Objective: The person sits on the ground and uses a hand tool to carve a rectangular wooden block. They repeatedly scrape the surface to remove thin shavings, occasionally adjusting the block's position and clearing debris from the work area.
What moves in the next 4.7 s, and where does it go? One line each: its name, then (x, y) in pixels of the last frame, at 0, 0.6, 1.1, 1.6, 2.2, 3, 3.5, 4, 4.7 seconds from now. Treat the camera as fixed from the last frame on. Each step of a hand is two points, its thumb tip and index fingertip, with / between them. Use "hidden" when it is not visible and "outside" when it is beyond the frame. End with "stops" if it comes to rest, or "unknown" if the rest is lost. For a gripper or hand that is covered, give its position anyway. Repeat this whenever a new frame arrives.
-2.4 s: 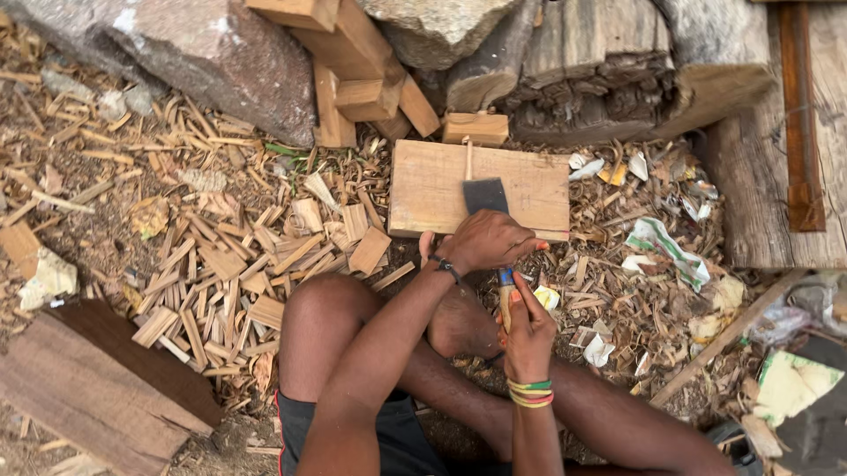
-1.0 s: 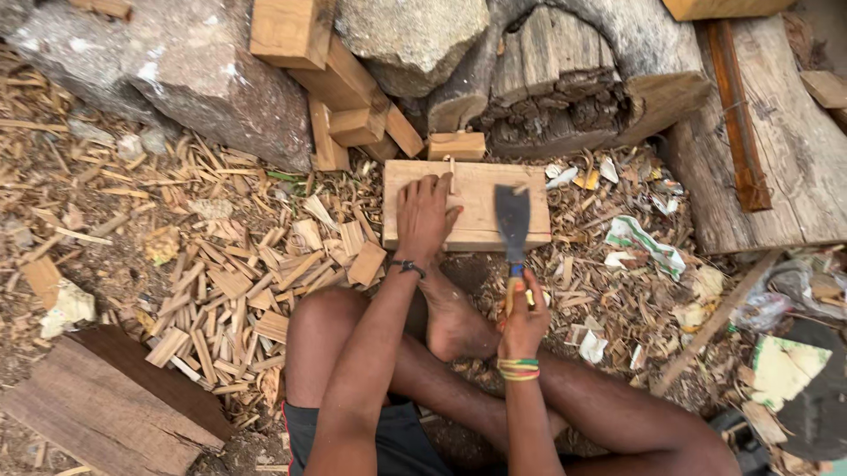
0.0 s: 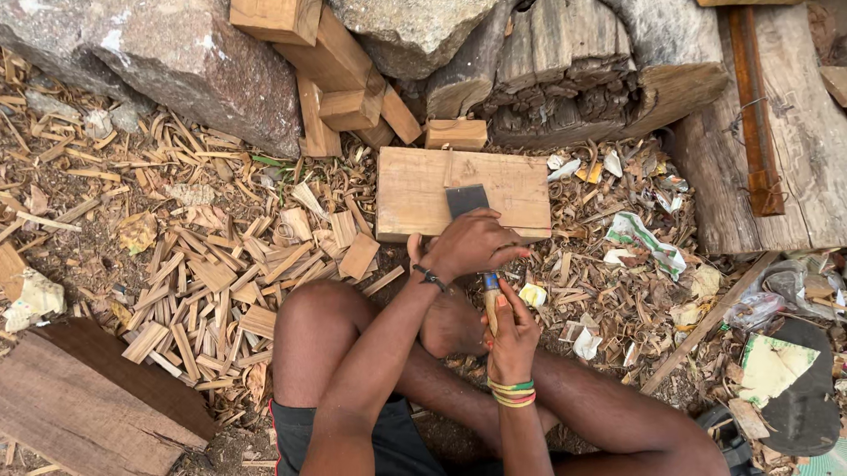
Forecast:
wide-blade chisel with wooden handle and blue collar: (480, 254) (476, 251) (474, 247) (472, 231) (471, 218) (509, 255) (506, 238) (505, 231) (495, 235)
thin wooden stick: (449, 168) (449, 168) (449, 168) (449, 168) (441, 171) (431, 174) (643, 64) (687, 14) outside
left hand: (528, 258)/(519, 243) (515, 241)/(498, 242) (513, 242)/(501, 237) (511, 229)/(488, 223) (507, 227)/(499, 214) (438, 177)/(436, 167) (611, 87)/(609, 75) outside (168, 345)/(148, 337)
right hand: (502, 298)/(500, 281) (496, 296)/(496, 278) (484, 297)/(488, 275) (481, 277)/(484, 256) (487, 258)/(485, 244) (513, 302)/(519, 283) (503, 289)/(514, 273) (504, 281)/(513, 267) (493, 285)/(501, 269)

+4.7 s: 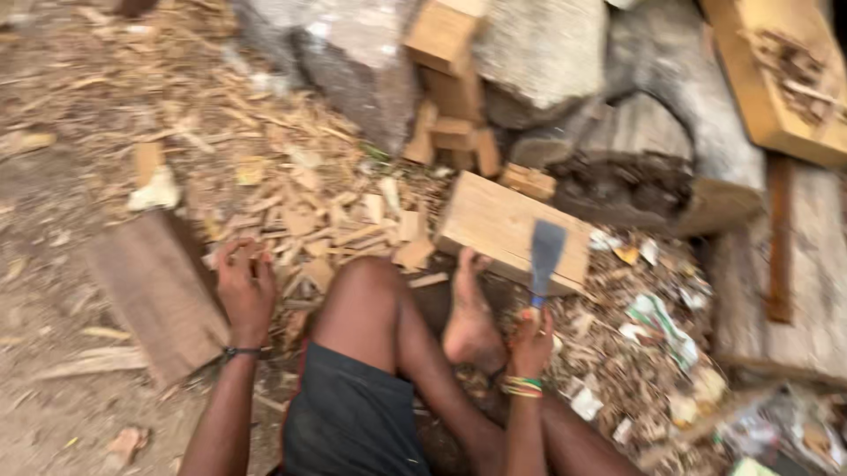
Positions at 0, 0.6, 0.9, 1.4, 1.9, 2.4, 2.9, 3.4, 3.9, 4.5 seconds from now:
wide-blade chisel with wooden handle and blue collar: (541, 274) (543, 268) (542, 273) (542, 274) (543, 280) (544, 277) (539, 282) (537, 281) (535, 295) (528, 286)
thin wooden stick: hidden hidden hidden hidden (309, 304) (336, 258) (441, 229) (524, 206) stops
left hand: (268, 257)/(259, 245) (280, 252)/(262, 248) (279, 253)/(267, 250) (278, 266)/(271, 263) (300, 303)/(290, 303) (337, 286)/(327, 279) (521, 234)/(507, 226) (534, 221)/(511, 217) (505, 213)/(501, 209) (573, 307)/(565, 297)
right hand: (527, 316)/(537, 306) (531, 306)/(535, 302) (527, 307)/(532, 304) (527, 310)/(539, 301) (528, 315)/(536, 307) (528, 314)/(541, 304) (527, 320)/(533, 314) (523, 319)/(529, 311) (528, 330)/(546, 316) (528, 333)/(535, 318)

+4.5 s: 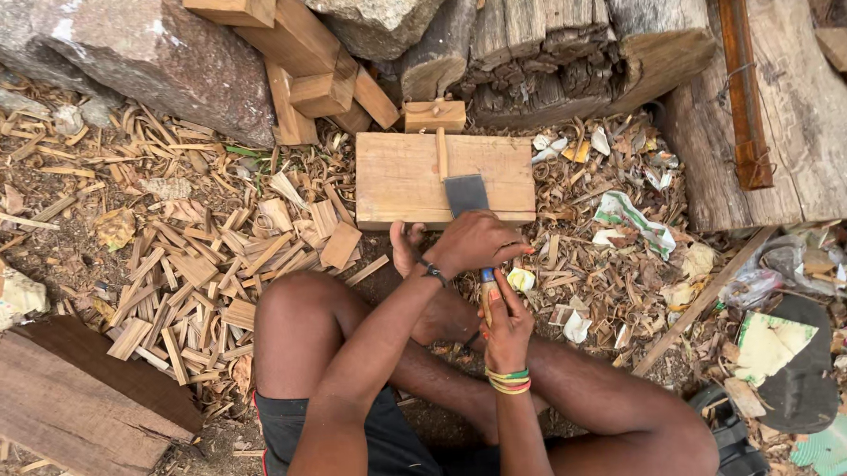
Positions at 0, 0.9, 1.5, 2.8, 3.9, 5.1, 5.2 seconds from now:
wide-blade chisel with wooden handle and blue collar: (478, 242) (483, 246) (477, 246) (462, 222) (464, 199) (463, 216) (462, 208)
left hand: (531, 253)/(521, 242) (534, 259)/(510, 258) (523, 250)/(503, 249) (505, 207)/(496, 213) (512, 177)/(501, 176) (507, 202)/(497, 211) (504, 192)/(490, 203)
right hand: (493, 293)/(497, 272) (501, 298)/(502, 278) (492, 299)/(494, 278) (464, 272)/(474, 249) (465, 237)/(471, 216) (474, 263)/(478, 242) (473, 258)/(478, 235)

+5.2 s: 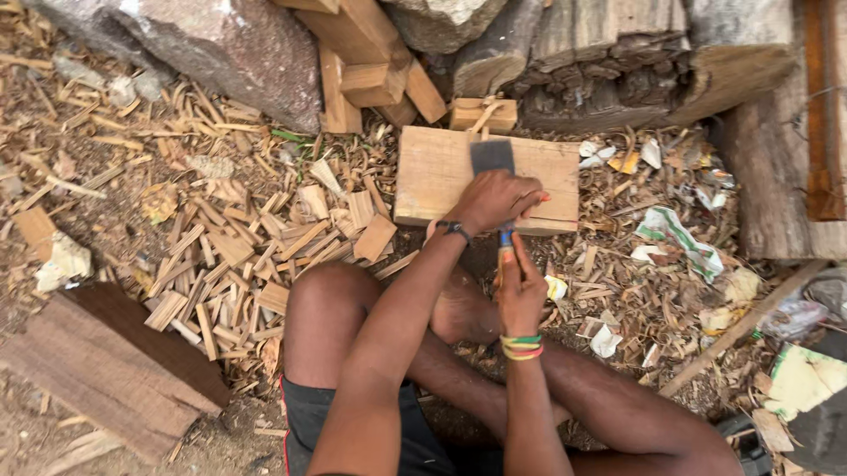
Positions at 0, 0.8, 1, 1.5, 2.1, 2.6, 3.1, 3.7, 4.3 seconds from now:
wide-blade chisel with wooden handle and blue collar: (500, 208) (501, 185) (514, 197) (543, 256) (538, 252) (534, 256) (515, 254) (510, 249) (506, 241)
thin wooden stick: (484, 134) (484, 134) (484, 134) (498, 161) (501, 151) (508, 153) (506, 143) stops
left hand: (547, 196)/(530, 205) (549, 173)/(540, 170) (522, 197)/(519, 186) (490, 205)/(495, 165) (492, 189)/(500, 158) (500, 195)/(500, 139) (562, 281)/(548, 259) (557, 249)/(543, 243) (551, 240)/(537, 238)
right hand: (507, 259)/(514, 237) (511, 228)/(514, 211) (526, 243)/(527, 224) (549, 301)/(556, 283) (542, 300)/(549, 279) (542, 302)/(547, 282) (527, 307)/(528, 287) (516, 303)/(523, 282) (509, 294)/(516, 272)

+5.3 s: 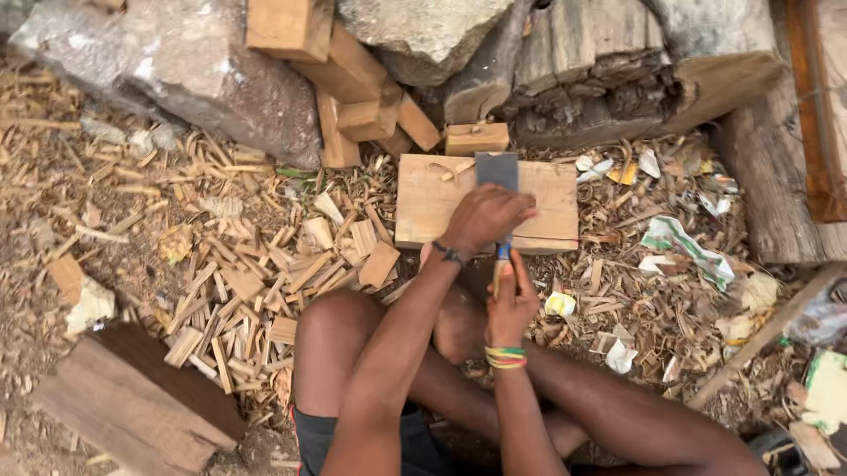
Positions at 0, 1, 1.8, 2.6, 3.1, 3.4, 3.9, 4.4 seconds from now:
wide-blade chisel with wooden handle and blue collar: (500, 219) (555, 262) (553, 264) (514, 272) (506, 274) stops
thin wooden stick: (458, 169) (473, 188) (480, 185) (470, 181) stops
left hand: (531, 217)/(526, 206) (451, 202)/(445, 177) (474, 213)/(473, 167) (557, 318)/(548, 295) (543, 316)/(519, 302) (542, 314)/(518, 300) (546, 303)/(516, 292) (546, 287)/(528, 283)
right hand: (505, 267)/(511, 249) (554, 308)/(565, 290) (552, 311)/(564, 290) (527, 334)/(528, 315) (513, 335)/(520, 317) (513, 331)/(517, 316) (514, 327)/(517, 309) (505, 329)/(513, 304)

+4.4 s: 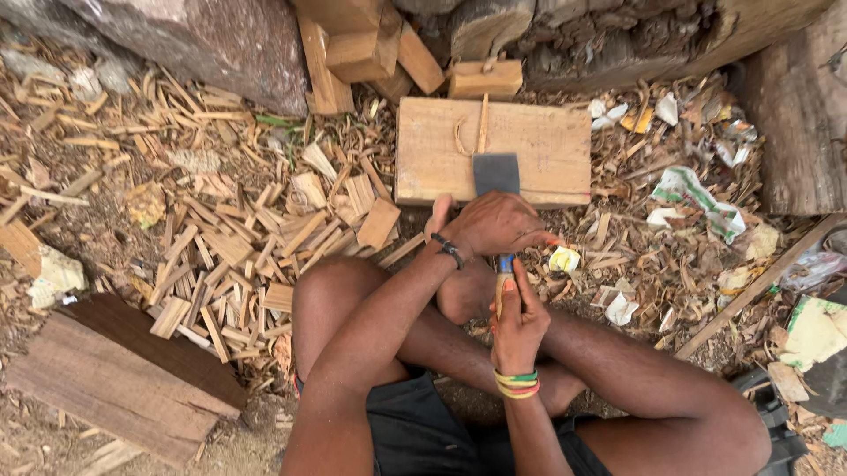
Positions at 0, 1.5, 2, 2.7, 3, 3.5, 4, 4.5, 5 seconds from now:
wide-blade chisel with wooden handle and blue collar: (503, 227) (558, 181) (520, 224) (511, 189) (509, 167) (568, 214) (559, 222) (554, 227) (512, 233)
left hand: (552, 241)/(531, 237) (610, 219)/(584, 209) (576, 254)/(552, 248) (564, 200)/(546, 195) (565, 172)/(547, 164) (502, 161)/(496, 119) (480, 163)/(483, 141) (482, 159)/(485, 106) (562, 250)/(576, 203)
right hand: (507, 285)/(515, 258) (563, 229)/(554, 221) (540, 277)/(538, 257) (522, 245)/(526, 221) (512, 217)/(517, 197) (566, 260)/(576, 241) (556, 274)/(567, 250) (556, 278)/(567, 257) (528, 284)/(528, 262)

